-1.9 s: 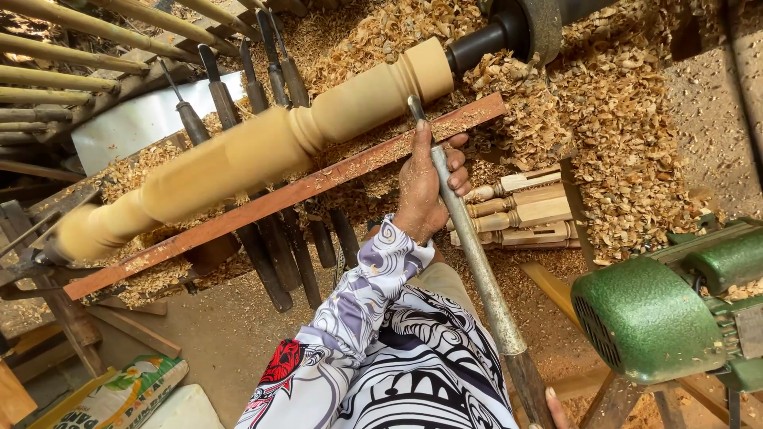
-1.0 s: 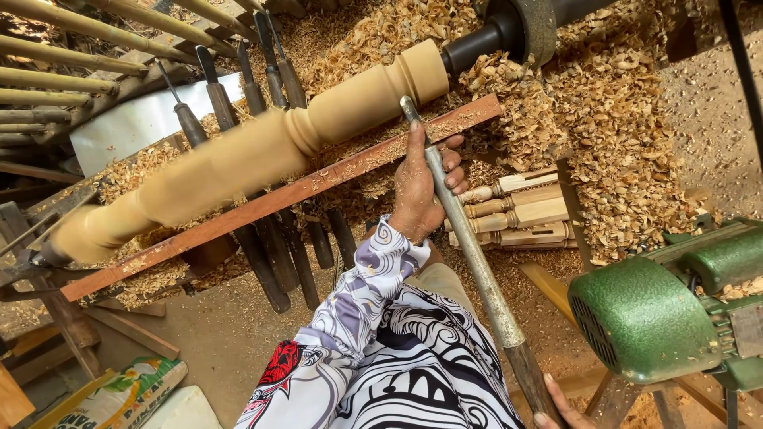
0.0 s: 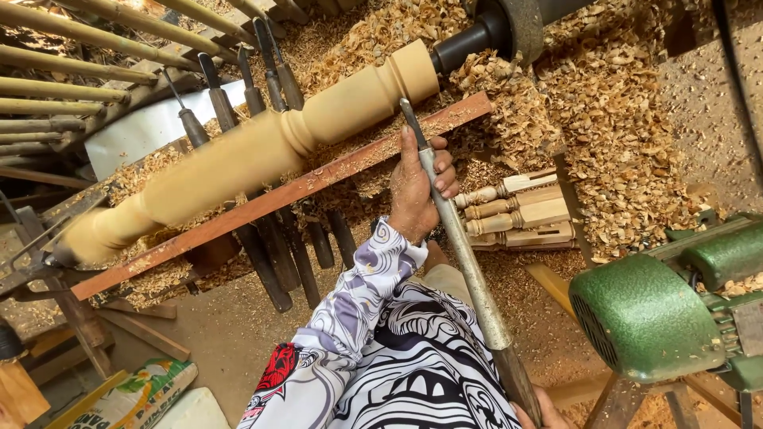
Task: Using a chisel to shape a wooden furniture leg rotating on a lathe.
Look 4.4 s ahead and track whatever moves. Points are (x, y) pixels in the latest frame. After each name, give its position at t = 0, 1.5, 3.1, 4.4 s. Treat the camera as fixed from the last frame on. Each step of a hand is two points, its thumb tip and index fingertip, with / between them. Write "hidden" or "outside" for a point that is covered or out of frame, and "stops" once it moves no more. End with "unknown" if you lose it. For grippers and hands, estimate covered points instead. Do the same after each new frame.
chisel with long silver shaft and wooden grip: (470, 269) (469, 268) (469, 273) (91, 304)
left hand: (403, 129)/(443, 145) (409, 125)/(445, 147) (405, 127)/(439, 150) (171, 258)/(178, 261)
right hand: (516, 401)/(521, 381) (515, 407)/(516, 383) (526, 402)/(518, 378) (217, 357)/(223, 321)

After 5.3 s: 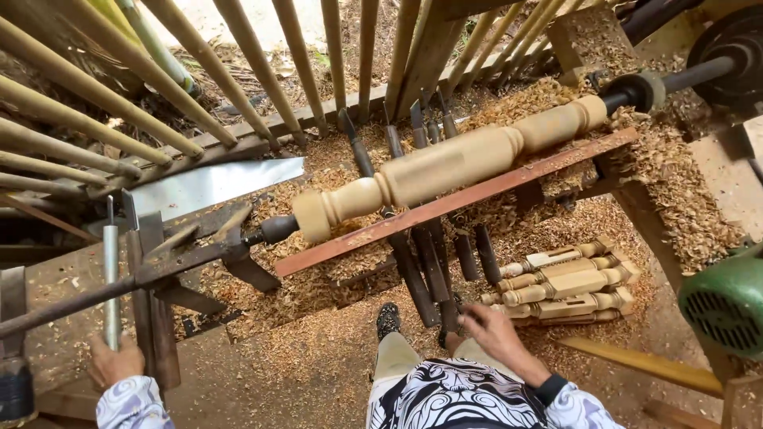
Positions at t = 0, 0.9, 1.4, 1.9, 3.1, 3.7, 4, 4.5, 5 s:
chisel with long silver shaft and wooden grip: (112, 307) (158, 322) stops
gouge with long dark wooden handle: (459, 232) (427, 243) (588, 283) (691, 244) (647, 252) (646, 248) (640, 256) (644, 252) (644, 248)
left hand: (125, 330)/(107, 340) (410, 310)/(396, 302) (523, 231)/(523, 236) (659, 161)/(663, 166) (629, 136)/(635, 150) stops
right hand: (462, 321)/(465, 309) (438, 283)/(440, 253) (644, 353)/(630, 337) unknown

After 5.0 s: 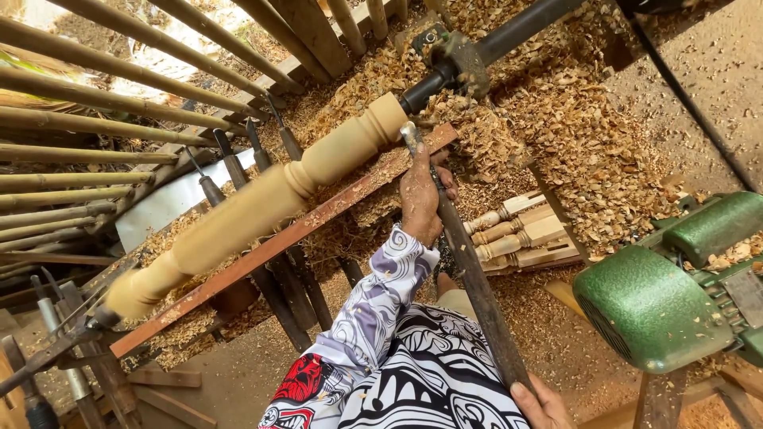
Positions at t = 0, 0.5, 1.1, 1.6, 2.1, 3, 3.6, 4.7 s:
left hand: (421, 146)/(449, 154) (422, 145)/(447, 155) (418, 150)/(443, 157) (418, 148)/(444, 160) (421, 145)/(445, 159) (417, 152)/(443, 163) (420, 148)/(436, 169) (417, 153)/(437, 161)

